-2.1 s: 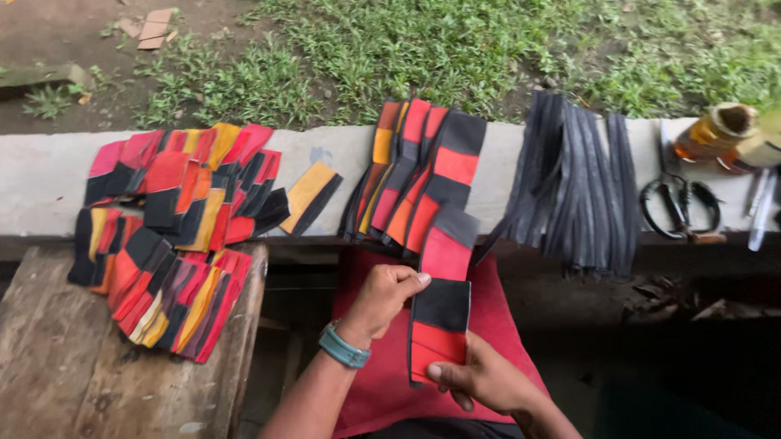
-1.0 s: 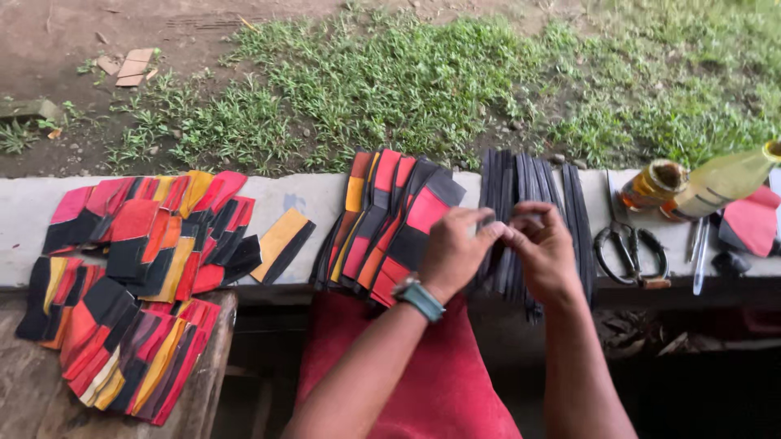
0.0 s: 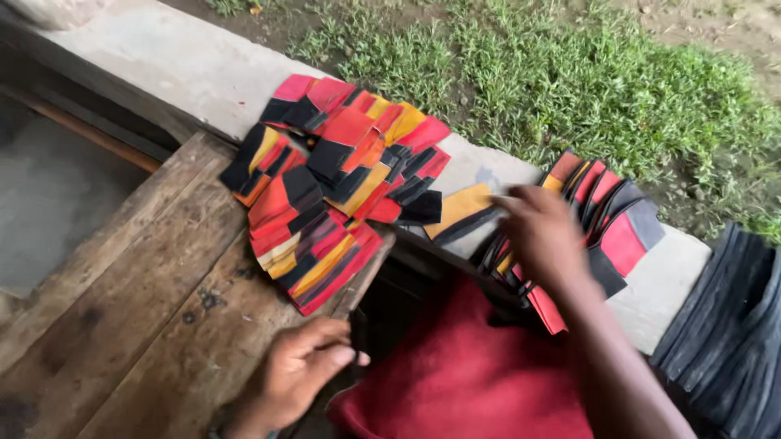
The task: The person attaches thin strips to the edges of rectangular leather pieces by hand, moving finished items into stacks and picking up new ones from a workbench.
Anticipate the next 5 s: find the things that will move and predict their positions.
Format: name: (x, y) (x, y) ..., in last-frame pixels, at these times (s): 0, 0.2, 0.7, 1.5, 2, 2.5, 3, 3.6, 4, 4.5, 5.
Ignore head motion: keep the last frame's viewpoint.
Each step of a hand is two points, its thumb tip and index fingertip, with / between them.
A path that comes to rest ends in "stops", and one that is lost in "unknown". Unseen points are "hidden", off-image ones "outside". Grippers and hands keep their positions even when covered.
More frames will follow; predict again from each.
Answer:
thin black zipper strip: (359, 335) (385, 375) (459, 343) (542, 368) (563, 334) (546, 356) (537, 363) (535, 367) (529, 377) (550, 374) (566, 377)
half black, half red leather piece: (409, 209) (403, 205) (518, 367) (593, 429) (579, 407) (594, 426) (583, 419) (586, 419) (586, 417) (626, 397) (649, 393)
left hand: (342, 356)/(349, 346) (354, 355)/(361, 348) (465, 321)/(464, 312) (563, 376)/(574, 354) (588, 347)/(575, 353) (566, 369)/(577, 355) (560, 376)/(567, 367) (555, 390)/(561, 380) (550, 391)/(555, 386) (596, 368)/(590, 368) (594, 394)/(606, 379)
right hand: (500, 221)/(496, 199) (436, 213)/(424, 203) (565, 332)/(558, 317) (586, 370)/(617, 345) (607, 389)/(605, 338) (584, 393)/(553, 375) (577, 389)/(549, 361) (575, 392)/(556, 366) (572, 393)/(558, 384) (597, 399)/(582, 381) (617, 394)/(601, 387)

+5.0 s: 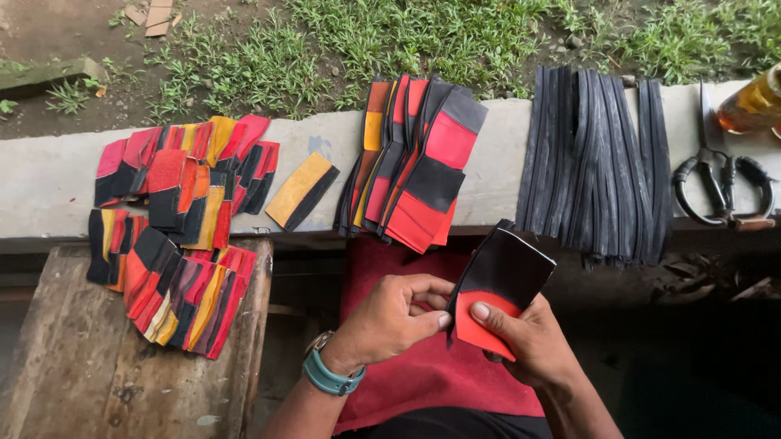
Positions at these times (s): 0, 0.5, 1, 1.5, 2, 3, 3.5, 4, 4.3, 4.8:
thin black zipper strip: (453, 305) (449, 314) (444, 302) (440, 337) (422, 347) (278, 332) (242, 345) (252, 344) (283, 338) (242, 188)
half black, half red leather piece: (498, 293) (496, 288) (479, 292) (476, 291) (466, 295) (294, 285) (266, 313) (286, 317) (319, 310) (258, 165)
red leather piece with black end: hidden hidden hidden hidden hidden hidden hidden (195, 165) (212, 203) (276, 201)
yellow leather piece with black end: hidden hidden hidden hidden hidden hidden hidden (246, 210) (252, 173) (252, 179)
left hand: (445, 316)/(460, 296) (443, 331)/(455, 305) (448, 312)/(448, 286) (450, 292)/(443, 289) (459, 246)/(458, 245) (273, 319)/(273, 319) (243, 361)/(249, 351) (254, 361)/(258, 359) (278, 353)/(278, 354) (259, 190)/(263, 200)
right hand: (478, 305)/(471, 303) (477, 300)/(476, 293) (466, 301)/(478, 271) (461, 310)/(467, 270) (449, 312)/(470, 256) (295, 223)/(296, 202) (237, 206)/(219, 200) (241, 166)/(238, 156) (251, 186)/(240, 180) (315, 180)/(300, 167)

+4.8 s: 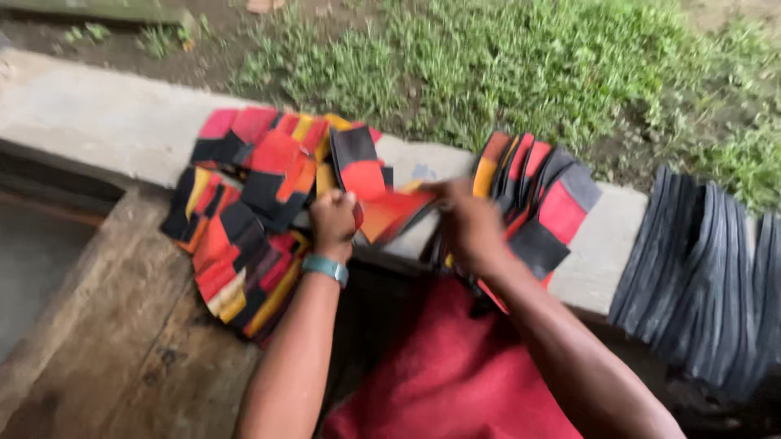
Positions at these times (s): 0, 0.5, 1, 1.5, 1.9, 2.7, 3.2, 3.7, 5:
thin black zipper strip: (338, 185) (495, 280) (511, 318) (510, 329) (514, 317) (515, 322) (533, 320) (537, 322) (546, 322)
half black, half red leather piece: (360, 167) (533, 247) (549, 281) (546, 288) (550, 283) (560, 278) (571, 274) (580, 275) (587, 271)
red leather piece with black end: (397, 213) (580, 389) (546, 384) (550, 386) (556, 377) (560, 366) (574, 361) (576, 361) (584, 355)
left hand: (354, 191)/(354, 201) (506, 278)/(508, 275) (522, 322)/(525, 324) (526, 331)/(527, 327) (541, 319)/(530, 323) (521, 314)/(529, 328) (536, 337)/(539, 335) (530, 363)/(536, 350) (520, 383)/(520, 347)
right hand: (442, 203)/(430, 187) (585, 349)/(584, 337) (537, 342)/(547, 342) (538, 343)/(549, 346) (559, 345)/(552, 328) (545, 357)/(535, 326) (555, 358)/(549, 328) (557, 356)/(559, 326) (561, 368)/(561, 347)

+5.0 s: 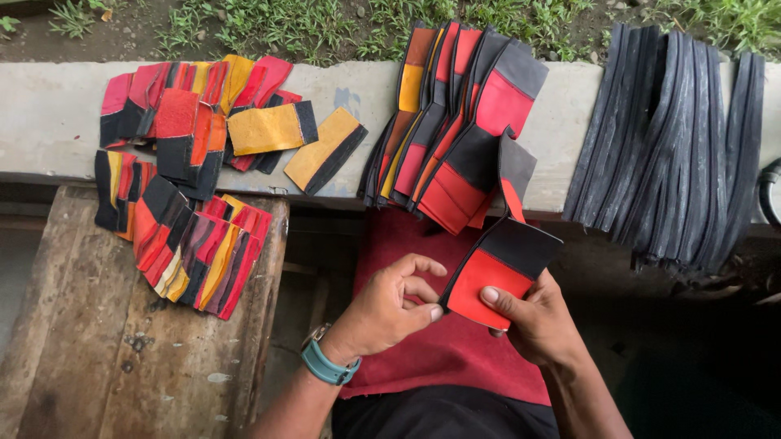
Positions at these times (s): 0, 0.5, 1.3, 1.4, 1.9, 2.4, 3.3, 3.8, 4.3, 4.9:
thin black zipper strip: (478, 241) (477, 239) (454, 231) (453, 235) (441, 224) (463, 126) (443, 122) stops
half black, half red leather piece: (514, 178) (514, 188) (491, 182) (486, 183) (484, 184) (501, 83) (475, 82) stops
red leather piece with black end: (500, 273) (491, 277) (473, 282) (470, 283) (455, 275) (462, 188) (453, 174) stops
thin black zipper strip: hidden hidden hidden hidden hidden hidden (655, 116) (584, 77) (533, 179) (446, 246)
left hand: (438, 311)/(442, 274) (446, 298)/(440, 257) (453, 273)/(440, 277) (454, 264)/(436, 270) (458, 210)/(444, 223) (477, 127)/(466, 127) (673, 60)/(656, 59) (570, 14)/outside (528, 174)/(519, 163) (431, 226)/(424, 219)
right hand: (486, 288)/(491, 266) (475, 292)/(487, 262) (461, 303)/(464, 267) (459, 306)/(461, 266) (452, 291)/(464, 240) (481, 137)/(493, 101) (652, 105)/(668, 101) (602, 128)/(626, 89) (603, 124)/(586, 96) (456, 208)/(458, 182)

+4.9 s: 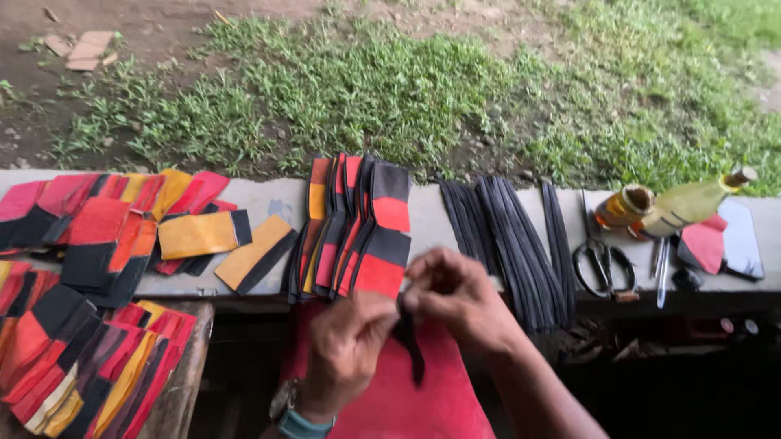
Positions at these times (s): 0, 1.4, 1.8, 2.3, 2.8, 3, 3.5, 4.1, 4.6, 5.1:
yellow leather piece with long black side: (256, 254) (256, 254) (256, 254) (310, 231) (408, 324) (420, 344) (433, 376) (436, 379) (425, 380) (473, 350)
thin black zipper strip: (409, 332) (279, 406) (260, 400) (256, 431) (361, 328) (402, 289) (405, 317) (407, 354) (407, 337) (439, 328)
left hand: (397, 314)/(392, 308) (173, 400)/(177, 392) (239, 413)/(249, 390) (249, 400)/(230, 399) (372, 315)/(368, 303) (411, 301)/(409, 298) (401, 310)/(405, 303) (406, 343)/(418, 321) (411, 319)/(410, 326) (434, 337)/(446, 317)
right hand: (411, 299)/(411, 277) (355, 400)/(351, 398) (297, 332)/(286, 313) (313, 235)/(327, 223) (431, 313)/(440, 288) (432, 358)/(438, 312) (439, 357)/(446, 325) (432, 326)/(440, 323) (423, 337)/(433, 320) (470, 352)/(454, 339)

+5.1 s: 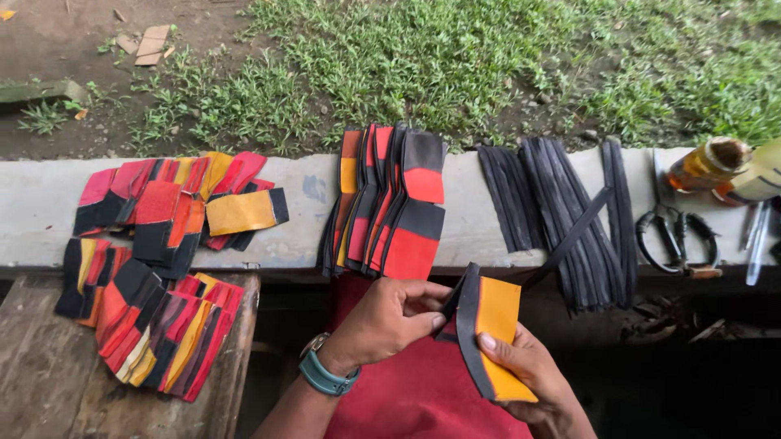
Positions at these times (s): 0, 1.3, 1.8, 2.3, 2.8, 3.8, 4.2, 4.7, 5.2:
yellow leather piece with black end: (246, 211) (246, 211) (246, 211) (246, 211) (246, 211) (246, 211) (263, 223) (480, 182) (457, 384)
yellow leather piece with long black side: (492, 335) (493, 323) (501, 319) (507, 320) (494, 323) (315, 353) (260, 358) (382, 257) (440, 260)
thin black zipper strip: (450, 311) (454, 315) (457, 321) (462, 317) (452, 305) (349, 306) (252, 358) (377, 300) (422, 289)
left hand: (440, 321)/(456, 300) (444, 337)/(458, 315) (440, 361)/(453, 338) (452, 347)/(449, 314) (440, 312)/(441, 302) (337, 314)/(338, 310) (258, 386)/(260, 391) (377, 295)/(381, 311) (422, 303)/(427, 305)
right hand: (486, 337)/(470, 323) (481, 333)/(469, 317) (486, 328)/(478, 319) (484, 328)/(486, 303) (470, 335)/(481, 280) (367, 290)/(371, 288) (270, 242)/(264, 220) (474, 225)/(492, 197) (460, 345)/(460, 343)

